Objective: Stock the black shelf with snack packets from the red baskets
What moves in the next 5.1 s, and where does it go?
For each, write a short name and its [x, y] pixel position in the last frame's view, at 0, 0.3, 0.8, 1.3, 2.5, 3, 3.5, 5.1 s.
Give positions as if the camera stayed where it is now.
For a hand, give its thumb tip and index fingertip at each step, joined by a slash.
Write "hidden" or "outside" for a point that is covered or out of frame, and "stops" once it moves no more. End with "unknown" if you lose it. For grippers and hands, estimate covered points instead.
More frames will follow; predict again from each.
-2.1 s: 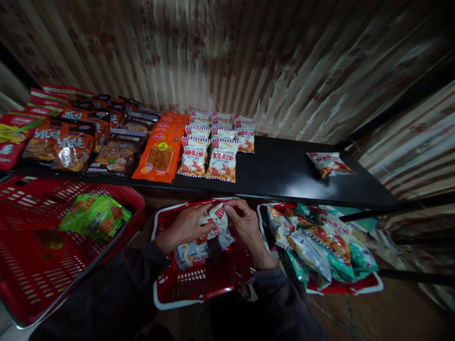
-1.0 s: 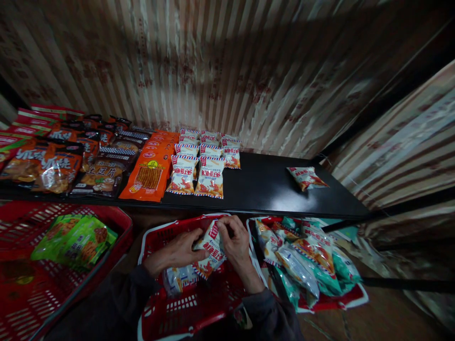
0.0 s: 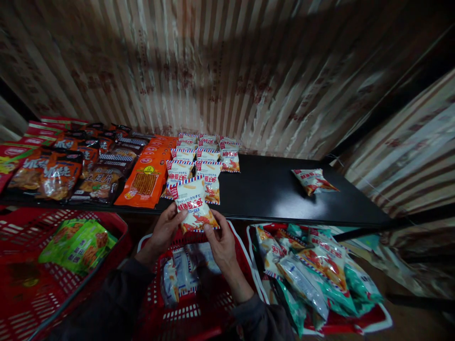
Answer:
white shrimp snack packet with striped edges: [194, 206] [207, 202] [229, 190] [255, 182] [257, 182] [250, 168] [238, 164] [236, 164]
left hand: [189, 211]/[190, 200] [201, 211]/[199, 200] [223, 194]/[217, 186] unknown
right hand: [208, 225]/[211, 212] [222, 222]/[223, 214] [241, 211]/[242, 204] [260, 201]/[261, 198] [261, 200]/[263, 194] [254, 184]/[256, 179] [242, 179]/[242, 176] [243, 176]/[243, 167]

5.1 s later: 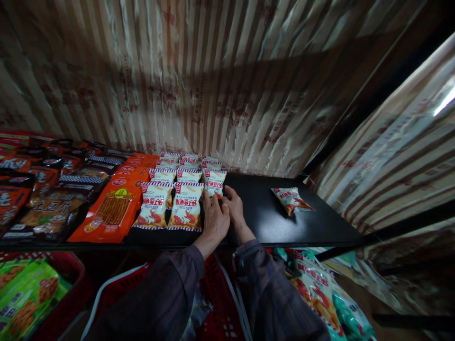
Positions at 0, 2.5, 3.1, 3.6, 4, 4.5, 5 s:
white shrimp snack packet with striped edges: hidden [135, 310] [154, 300] [159, 279] [169, 264] [179, 261] [174, 269]
left hand: [223, 206]/[217, 195] [142, 284]/[151, 261] [150, 279]/[160, 250] [158, 263]/[162, 229] [166, 248]/[174, 236] [174, 252]/[177, 241] [174, 258]/[177, 248]
right hand: [223, 197]/[223, 187] [179, 296]/[179, 287] [167, 283]/[164, 272] [184, 251]/[185, 247] [189, 236]/[193, 238] [203, 230]/[205, 234] [184, 243]/[183, 234]

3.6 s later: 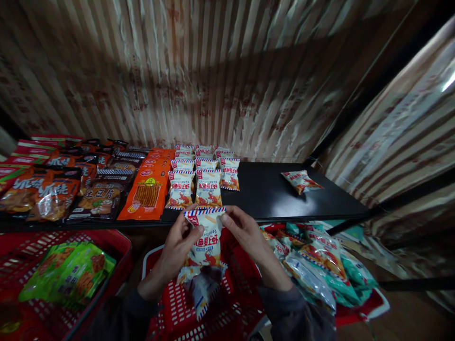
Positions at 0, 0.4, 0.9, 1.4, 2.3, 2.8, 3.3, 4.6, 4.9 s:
white shrimp snack packet with striped edges: [204, 238] [209, 228] [216, 226] [213, 232] [223, 223] [222, 224] [208, 188] [191, 208] [185, 219]
left hand: [204, 225]/[197, 205] [206, 216]/[208, 210] [213, 218]/[211, 214] [212, 224]/[211, 218] [207, 233]/[210, 226] [203, 233]/[200, 238] [192, 208]/[189, 213] [160, 190]/[160, 186] [165, 196]/[167, 195]
right hand: [222, 216]/[219, 216] [223, 206]/[224, 209] [232, 203]/[232, 207] [218, 213]/[216, 207] [236, 201]/[234, 201] [238, 199]/[238, 199] [243, 194]/[241, 187] [208, 223]/[209, 216] [206, 229]/[206, 224]

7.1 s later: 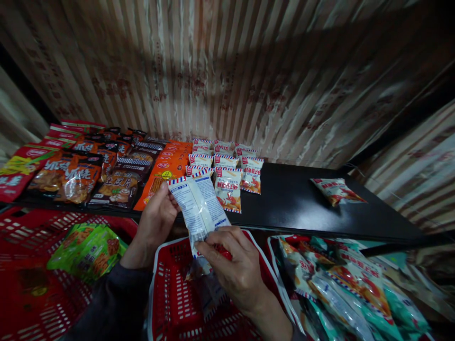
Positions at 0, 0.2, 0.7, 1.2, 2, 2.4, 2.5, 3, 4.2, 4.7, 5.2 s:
white shrimp snack packet with striped edges: [200, 210] [196, 211] [196, 221] [215, 238] [209, 205] [201, 199] [202, 198] [201, 198] [207, 195] [209, 197] [219, 195]
left hand: [168, 179]/[184, 180] [177, 184]/[184, 185] [185, 189]/[187, 194] [207, 203]/[210, 206] [205, 201]/[205, 193] [196, 194]/[196, 190] [197, 194]/[196, 190] [195, 194]/[196, 188] [209, 204]/[202, 189] [213, 208]/[205, 191] [200, 204]/[205, 188]
right hand: [207, 246]/[194, 245] [198, 249]/[188, 247] [224, 223]/[223, 208] [237, 213]/[232, 212] [245, 210]/[244, 203] [217, 222]/[219, 217] [215, 223]/[218, 217] [218, 221]/[217, 220] [226, 218]/[235, 204] [230, 227]/[222, 209] [206, 243]/[233, 203]

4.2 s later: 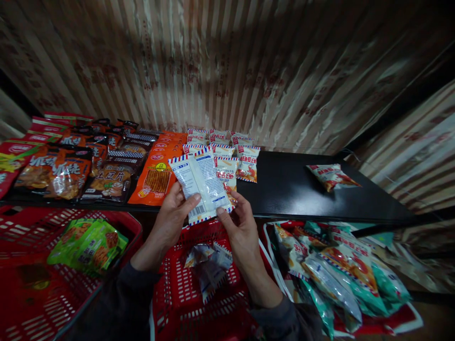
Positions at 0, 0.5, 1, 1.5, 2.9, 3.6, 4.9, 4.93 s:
white shrimp snack packet with striped edges: [201, 186] [203, 187] [212, 184] [240, 182] [245, 184] [269, 178] [255, 174] [255, 173]
left hand: [202, 194]/[196, 180] [206, 198]/[199, 182] [193, 194]/[198, 178] [206, 204]/[220, 193] [235, 213]/[225, 200] [262, 205]/[257, 188] [261, 206]/[250, 185] [261, 206]/[249, 185]
right hand: [220, 208]/[230, 193] [225, 216]/[215, 199] [200, 233]/[227, 192] [231, 210]/[245, 187] [265, 202]/[254, 190] [277, 190]/[272, 184] [262, 184]/[262, 173] [262, 183]/[263, 172]

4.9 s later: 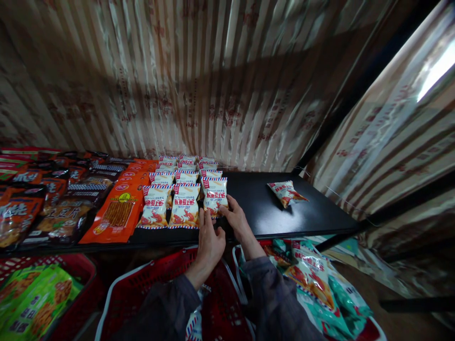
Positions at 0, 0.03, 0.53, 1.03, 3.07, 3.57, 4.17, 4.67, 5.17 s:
white shrimp snack packet with striped edges: hidden hidden hidden hidden [165, 297] [163, 297] [162, 296] [173, 304] [170, 302]
left hand: [219, 229]/[210, 208] [219, 229]/[210, 208] [218, 225]/[211, 205] [218, 226]/[210, 204] [164, 309]/[172, 304] unknown
right hand: [220, 206]/[222, 195] [220, 205]/[223, 194] [218, 190]/[219, 187] [218, 191]/[217, 190] [182, 264]/[180, 257] [176, 302]/[179, 296] [171, 293]/[165, 292] [177, 287]/[171, 296] [187, 293]/[184, 299]

